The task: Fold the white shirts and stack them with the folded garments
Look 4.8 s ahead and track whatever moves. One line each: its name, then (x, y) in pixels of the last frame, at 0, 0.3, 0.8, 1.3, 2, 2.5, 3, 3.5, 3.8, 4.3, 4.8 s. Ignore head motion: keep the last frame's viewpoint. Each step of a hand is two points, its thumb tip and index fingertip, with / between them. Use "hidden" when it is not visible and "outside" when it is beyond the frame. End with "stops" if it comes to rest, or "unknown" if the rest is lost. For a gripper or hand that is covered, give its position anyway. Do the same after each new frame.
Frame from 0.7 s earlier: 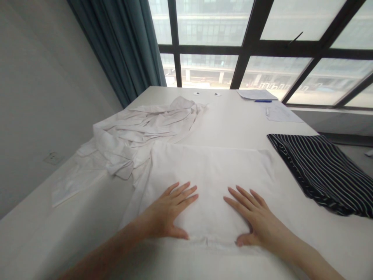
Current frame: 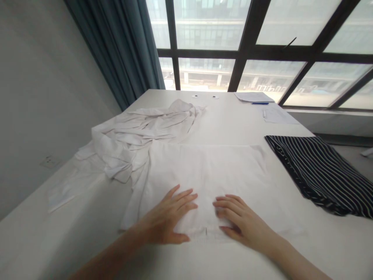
left hand: (185, 238)/(196, 210) (185, 232)/(185, 223) (183, 222)/(185, 231) (190, 227)/(190, 222) (185, 236)/(203, 231) (200, 165)/(198, 162) (203, 159)/(202, 148) (203, 159)/(202, 148) (203, 159)/(203, 148) (179, 147)/(179, 138) (173, 144)/(177, 142)
right hand: (221, 228)/(217, 219) (222, 228)/(223, 223) (221, 228)/(220, 223) (223, 222)/(224, 226) (229, 237)/(214, 213) (215, 159)/(210, 154) (212, 157)/(208, 150) (230, 150)/(230, 145) (250, 143)/(248, 139) (257, 148)/(255, 144) (257, 148)/(255, 146)

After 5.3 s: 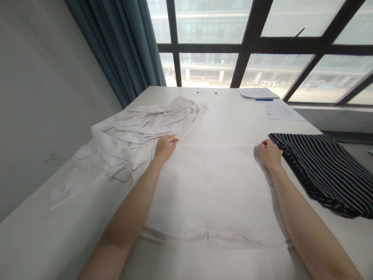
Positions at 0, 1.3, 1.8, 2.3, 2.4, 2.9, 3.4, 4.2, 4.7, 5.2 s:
partly folded white shirt: (211, 188) (214, 190) (240, 192) (234, 196) (214, 199) (214, 201) (218, 206) (225, 179) (224, 179) (221, 180)
left hand: (175, 143)/(179, 141) (199, 156)/(202, 147) (194, 169)/(198, 157) (184, 152)/(187, 152) (179, 147)/(182, 147) (178, 147)/(182, 152) unknown
right hand: (262, 145)/(260, 144) (265, 164)/(276, 172) (302, 170)/(301, 176) (257, 156)/(257, 156) (220, 160)/(224, 161) (203, 184)/(204, 183) (204, 189)/(202, 188) (249, 189)/(242, 185) (259, 202)/(249, 193) (262, 231)/(236, 218)

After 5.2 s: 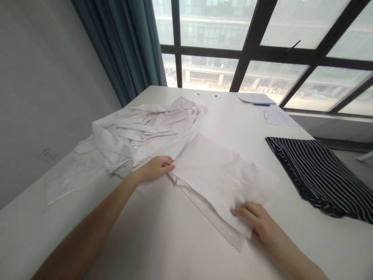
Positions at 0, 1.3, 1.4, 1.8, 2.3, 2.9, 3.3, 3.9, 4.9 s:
partly folded white shirt: (220, 179) (226, 170) stops
left hand: (177, 167)/(170, 174) (186, 171)/(181, 178) (186, 171)/(181, 178) (185, 171)/(181, 177) (186, 172)/(182, 177) (184, 170)/(182, 173) (182, 168)/(180, 171) (188, 182)/(188, 176) (183, 170)/(182, 176)
right hand: (258, 228)/(233, 216) (265, 186)/(260, 189) (269, 185)/(260, 189) (263, 189)/(257, 191) (265, 188)/(260, 185) (261, 190)/(263, 193) (258, 191)/(258, 190) (246, 207)/(242, 199) (251, 206)/(251, 214)

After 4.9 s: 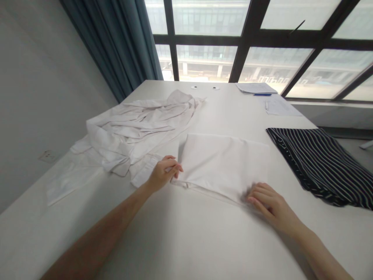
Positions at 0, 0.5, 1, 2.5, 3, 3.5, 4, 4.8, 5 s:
left hand: (181, 165)/(181, 172) (183, 171)/(184, 157) (186, 175)/(186, 171) (202, 192)/(198, 196) (203, 203)/(197, 202) (202, 204)/(192, 202) (201, 203)/(214, 201) stops
right hand: (251, 199)/(252, 206) (247, 196)/(241, 195) (236, 209)/(225, 205) (241, 197)/(237, 198) (241, 198)/(238, 200) (244, 201)/(242, 206) (275, 179)/(277, 181) (266, 188)/(269, 180) (266, 187)/(271, 181)

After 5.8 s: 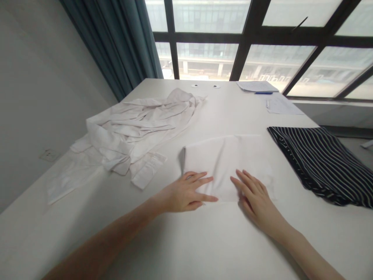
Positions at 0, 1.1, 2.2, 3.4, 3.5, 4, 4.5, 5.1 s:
partly folded white shirt: (228, 168) (228, 168) (228, 168) (226, 171) (227, 172) (224, 181) (224, 181) (222, 187)
left hand: (201, 202)/(217, 200) (201, 203)/(216, 199) (201, 196)/(212, 185) (206, 214)/(220, 201) (206, 220)/(220, 206) (201, 229)/(214, 214) (217, 217)/(229, 204) (184, 172)/(196, 169)
right hand: (243, 196)/(232, 179) (247, 197)/(246, 200) (256, 185)/(263, 198) (234, 198)/(223, 183) (236, 200)/(226, 184) (260, 195)/(248, 185) (229, 176)/(218, 173) (216, 193)/(207, 178)

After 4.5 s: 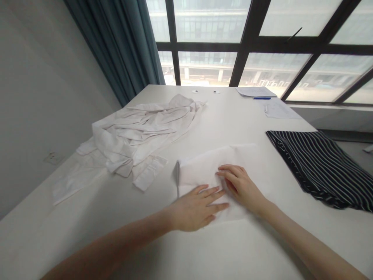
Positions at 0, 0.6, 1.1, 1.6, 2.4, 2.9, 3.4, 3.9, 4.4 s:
left hand: (216, 219)/(228, 206) (184, 173)/(195, 171) (182, 163)/(192, 160) (176, 151)/(179, 152) (194, 151)/(198, 148) (198, 155)/(198, 146) (198, 159)/(198, 146) (205, 169)/(205, 152) (206, 179)/(213, 163)
right hand: (228, 179)/(217, 175) (215, 195)/(207, 181) (192, 199)/(183, 194) (187, 204)/(173, 194) (191, 198)/(183, 199) (208, 164)/(206, 150) (227, 162)/(227, 149) (237, 163)/(239, 149) (230, 180)/(227, 163)

